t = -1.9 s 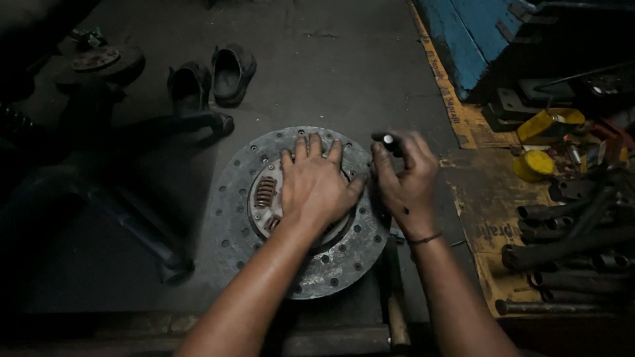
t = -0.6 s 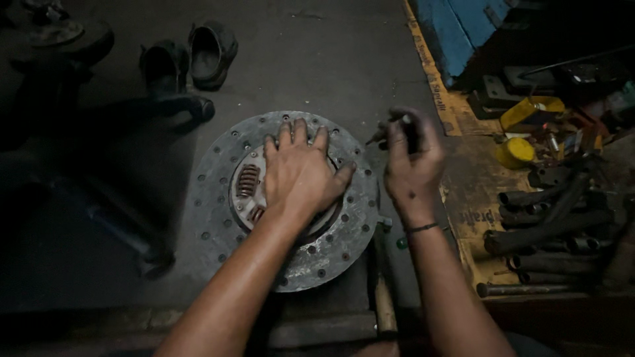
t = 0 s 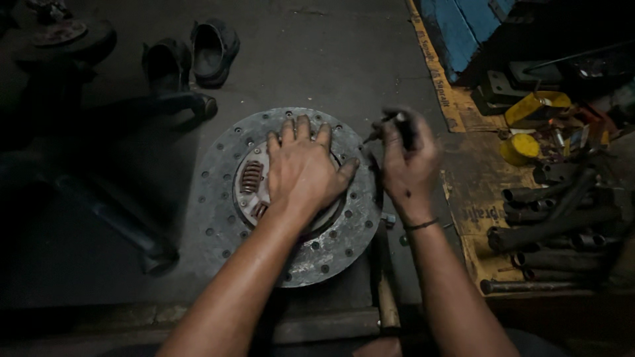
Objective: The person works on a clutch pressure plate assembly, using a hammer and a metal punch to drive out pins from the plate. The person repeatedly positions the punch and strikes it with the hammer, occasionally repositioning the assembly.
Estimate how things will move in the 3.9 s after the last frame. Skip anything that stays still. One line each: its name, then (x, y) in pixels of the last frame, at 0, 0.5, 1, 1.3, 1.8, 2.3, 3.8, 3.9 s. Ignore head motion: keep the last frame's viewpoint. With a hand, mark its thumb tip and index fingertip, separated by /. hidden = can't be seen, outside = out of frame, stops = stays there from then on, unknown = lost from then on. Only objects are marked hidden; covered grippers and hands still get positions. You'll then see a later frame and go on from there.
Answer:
dark metal punch: (387, 128) (371, 136) (396, 124) (401, 134) hidden hidden hidden hidden
left hand: (354, 165)/(322, 123) (353, 165)/(319, 123) (347, 162)/(321, 127) (328, 144)/(322, 124) (331, 153)/(314, 126) (324, 145)/(289, 128) (331, 209)/(319, 136) (331, 207)/(318, 137)
right hand: (384, 126)/(385, 113) (373, 134)/(371, 122) (406, 114)/(406, 101) (402, 122)/(407, 104) (374, 162)/(381, 169) (355, 155)/(359, 153) (364, 154)/(366, 136) (367, 157)/(367, 139)

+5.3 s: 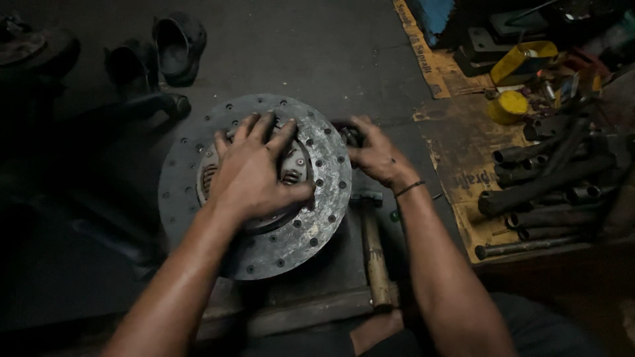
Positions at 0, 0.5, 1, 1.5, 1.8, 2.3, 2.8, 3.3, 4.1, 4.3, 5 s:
dark metal punch: hidden hidden (373, 120) (344, 116) (338, 116) (325, 110) (322, 105) (319, 104) (321, 102) (319, 102) (313, 104)
wooden-handled hammer: (373, 248) (373, 248) (373, 248) (373, 248) (373, 248) (373, 248) (378, 253) (380, 146) (392, 144) (381, 218) (353, 217)
left hand: (307, 198)/(292, 121) (303, 198)/(293, 125) (314, 192)/(296, 124) (324, 186)/(293, 122) (328, 173)/(301, 117) (342, 120)/(335, 108) (338, 116)/(326, 111) (335, 115)/(326, 110) (336, 114)/(326, 111) (338, 110)/(322, 104) (330, 116)/(326, 116)
right hand: (332, 151)/(340, 118) (336, 152)/(335, 126) (371, 104)/(365, 84) (351, 98)/(352, 93) (339, 107)/(334, 97) (383, 95)/(356, 100) (349, 195)/(348, 202) (368, 143)/(397, 97) (380, 145)/(416, 108) (377, 165)/(417, 145) (354, 164)/(386, 147)

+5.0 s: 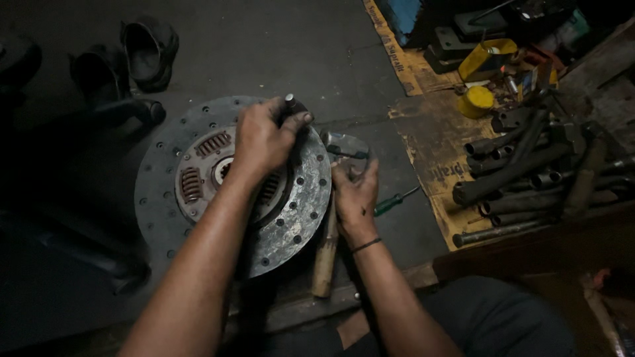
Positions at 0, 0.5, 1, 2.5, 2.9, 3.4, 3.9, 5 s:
dark metal punch: (288, 106) (289, 106) (299, 106) (313, 109) (314, 109) (313, 110) (316, 107) (312, 104)
wooden-handled hammer: (332, 213) (337, 208) (358, 137) (417, 94) (371, 72) (311, 43) hidden hidden
left hand: (306, 116)/(301, 117) (306, 115)/(298, 114) (312, 120)/(304, 113) (315, 113)/(313, 99) (320, 115)/(314, 103) (318, 113)/(314, 98) (319, 115)/(313, 104) (318, 110)/(314, 93)
right hand: (332, 163)/(362, 145) (332, 159)/(368, 134) (346, 133)/(385, 87) (360, 72)/outside outside (355, 64)/outside outside outside

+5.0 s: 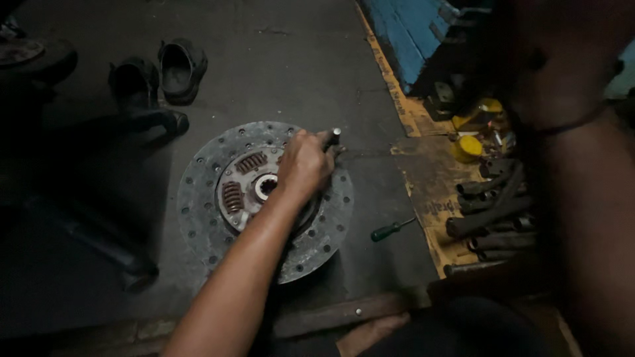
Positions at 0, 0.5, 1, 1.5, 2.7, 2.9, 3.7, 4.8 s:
wooden-handled hammer: hidden hidden (444, 89) (429, 140) (391, 220) (407, 160) (384, 188) (379, 194)
left hand: (338, 144)/(335, 130) (336, 146)/(334, 132) (337, 143)/(333, 136) (337, 143)/(333, 133) (324, 143)/(323, 125) (329, 146)/(329, 132) (331, 147)/(330, 138) (330, 142)/(324, 134)
right hand: (480, 14)/outside (441, 25)/outside (394, 66)/outside (384, 126)/(350, 67) (389, 173)/(390, 172) (383, 156)/(405, 115) (365, 153)/(362, 148) (354, 151)/(344, 153)

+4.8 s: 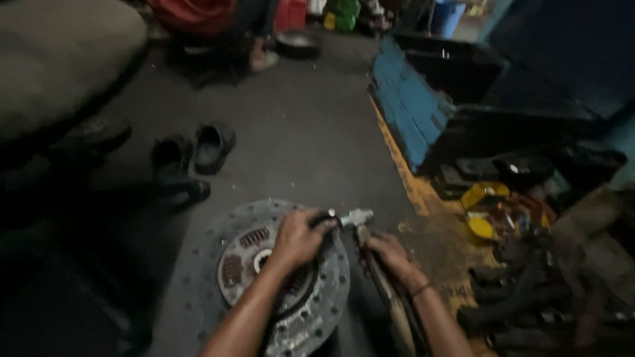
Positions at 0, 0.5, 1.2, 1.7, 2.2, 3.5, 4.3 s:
wooden-handled hammer: (382, 276) (375, 282) (375, 278) (373, 286) (373, 281) (385, 262) (383, 267)
left hand: (335, 222)/(330, 213) (325, 223)/(319, 213) (330, 221)/(327, 213) (326, 223)/(325, 214) (323, 223)/(317, 214) (333, 218)/(326, 211) (335, 218)/(326, 209)
right hand: (357, 231)/(348, 232) (354, 235)/(350, 228) (356, 234)/(351, 227) (355, 240)/(348, 240) (388, 235)/(376, 238) (401, 220)/(362, 233) (397, 224)/(361, 237)

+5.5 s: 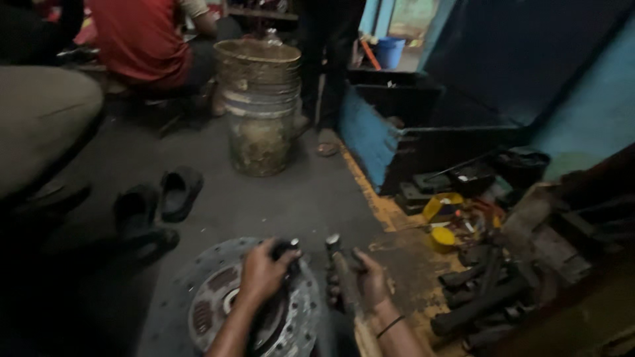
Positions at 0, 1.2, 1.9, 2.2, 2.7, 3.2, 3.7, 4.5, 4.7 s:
wooden-handled hammer: (350, 296) (353, 305) (361, 280) (354, 284) (356, 286) (355, 289) (353, 294) (344, 300) (363, 272)
right hand: (357, 249)/(331, 265) (356, 250)/(330, 269) (371, 240)/(350, 254) (363, 242)/(326, 261) (366, 241)/(328, 262) (364, 244)/(326, 265) (359, 246)/(325, 264) (328, 272)/(325, 258) (338, 240)/(349, 209)

